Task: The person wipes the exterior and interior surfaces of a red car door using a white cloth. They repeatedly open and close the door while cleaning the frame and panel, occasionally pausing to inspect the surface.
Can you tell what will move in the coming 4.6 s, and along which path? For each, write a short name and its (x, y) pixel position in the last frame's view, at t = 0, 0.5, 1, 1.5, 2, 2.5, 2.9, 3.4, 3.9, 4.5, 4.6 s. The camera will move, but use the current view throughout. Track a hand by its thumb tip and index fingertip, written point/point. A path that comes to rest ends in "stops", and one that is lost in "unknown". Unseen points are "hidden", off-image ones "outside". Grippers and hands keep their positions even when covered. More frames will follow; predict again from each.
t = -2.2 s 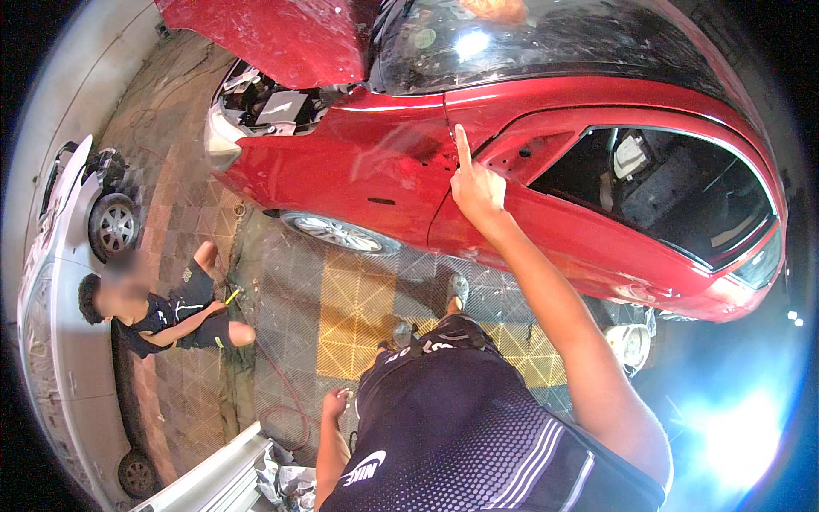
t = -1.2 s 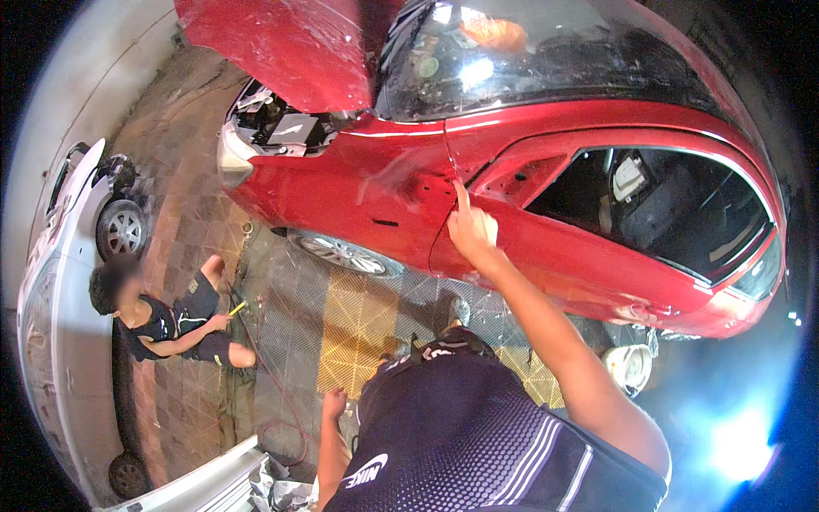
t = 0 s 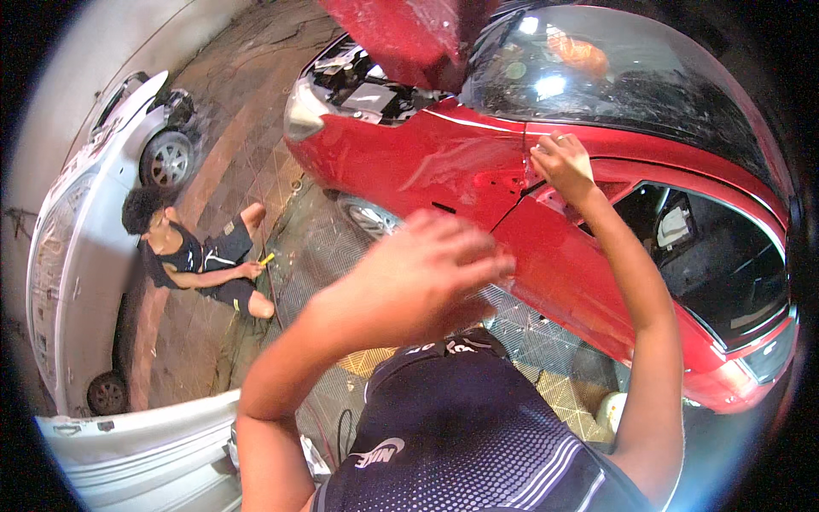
left hand: (479, 306)/(506, 258) (351, 374)/(347, 372) (349, 366)/(346, 364) (348, 375)/(346, 375) (344, 392)/(343, 391) (398, 217)/(354, 168) (408, 332)/(404, 318) (313, 369)/(303, 366) (458, 259)/(460, 236) (340, 132)/(343, 144) (341, 119)/(343, 126)
right hand: (537, 160)/(539, 154) (545, 162)/(546, 155) (532, 160)/(539, 161) (542, 156)/(544, 149) (533, 156)/(539, 156) (533, 155)/(538, 155) (547, 165)/(543, 152) (517, 256)/(514, 249) (473, 238)/(467, 252) (475, 229)/(463, 234) (489, 239)/(479, 243)

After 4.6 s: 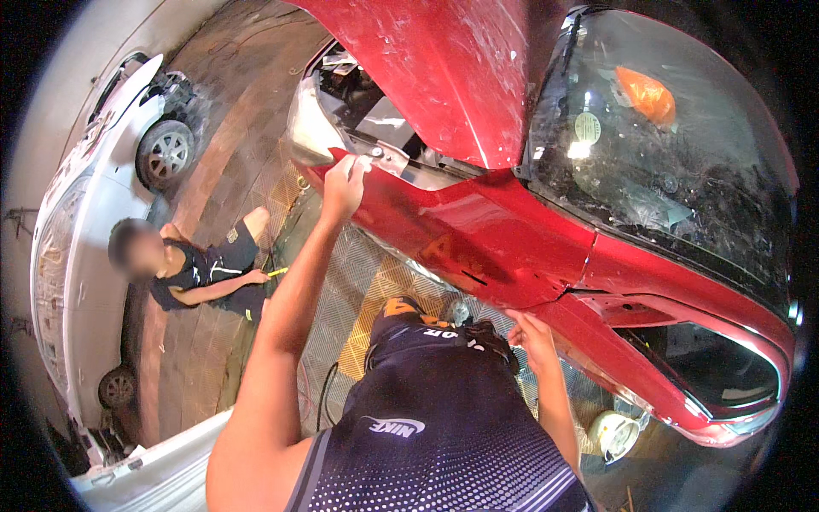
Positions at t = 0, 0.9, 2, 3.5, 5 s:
left hand: (360, 162)/(363, 168) (408, 152)/(411, 149) (396, 142)/(404, 134) (530, 496)/(542, 498) (483, 384)/(480, 381)
right hand: (520, 316)/(509, 314) (441, 435)/(441, 434) (424, 439)/(420, 439) (421, 504)/(418, 502) (608, 429)/(605, 425)

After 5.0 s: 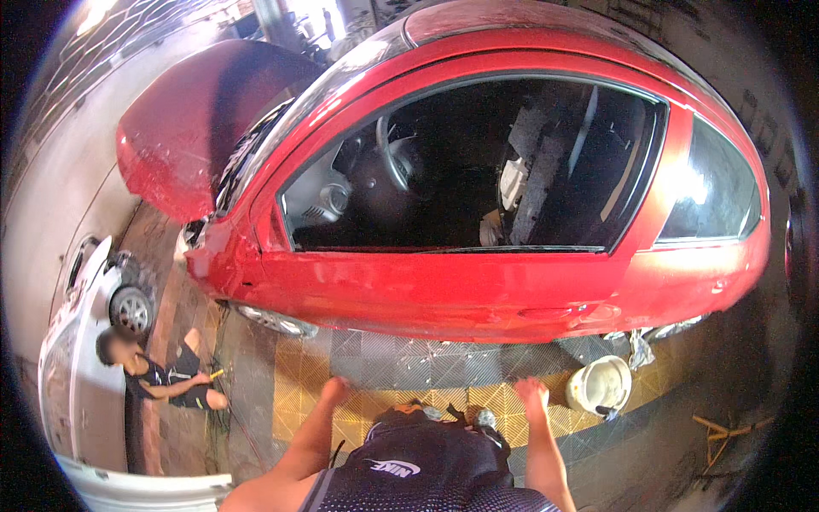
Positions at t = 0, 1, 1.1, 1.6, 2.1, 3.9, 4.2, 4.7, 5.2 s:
red car door: (442, 266) (442, 266) (444, 277) (465, 355) (474, 345) (453, 275) stops
left hand: (345, 393)/(344, 392) (396, 466)/(394, 467) (401, 453)/(398, 450) (477, 355)/(460, 323) (508, 351)/(497, 321) (460, 364)/(460, 353) (368, 408)/(366, 409) (359, 378)/(359, 377) (409, 362)/(408, 357)
right hand: (530, 380)/(525, 380) (544, 310)/(537, 315) (544, 319)/(537, 323) (538, 399)/(531, 396) (534, 400)/(529, 392) (534, 386)/(540, 383) (580, 410)/(582, 413) (675, 88)/(676, 83) (637, 55)/(651, 57)

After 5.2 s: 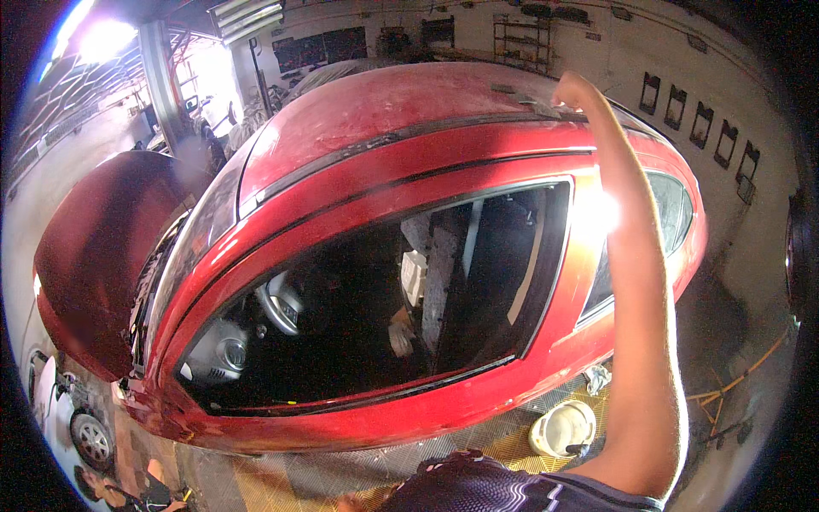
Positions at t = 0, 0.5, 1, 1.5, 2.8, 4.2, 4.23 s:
small black plastic part: (548, 110) (548, 110) (521, 72) (516, 82) (367, 499) hidden hidden
left hand: (354, 485)/(352, 479) (342, 386)/(331, 372) (350, 386)/(341, 374) (353, 388)/(345, 375) (375, 508)/(350, 493) (182, 488)/(166, 479) (175, 480)/(159, 471)
right hand: (544, 103)/(561, 100) (539, 102)/(549, 96) (517, 84)/(515, 68) (514, 85)/(523, 77) (362, 495)/(361, 496) (268, 465)/(278, 466) (268, 465)/(278, 466)

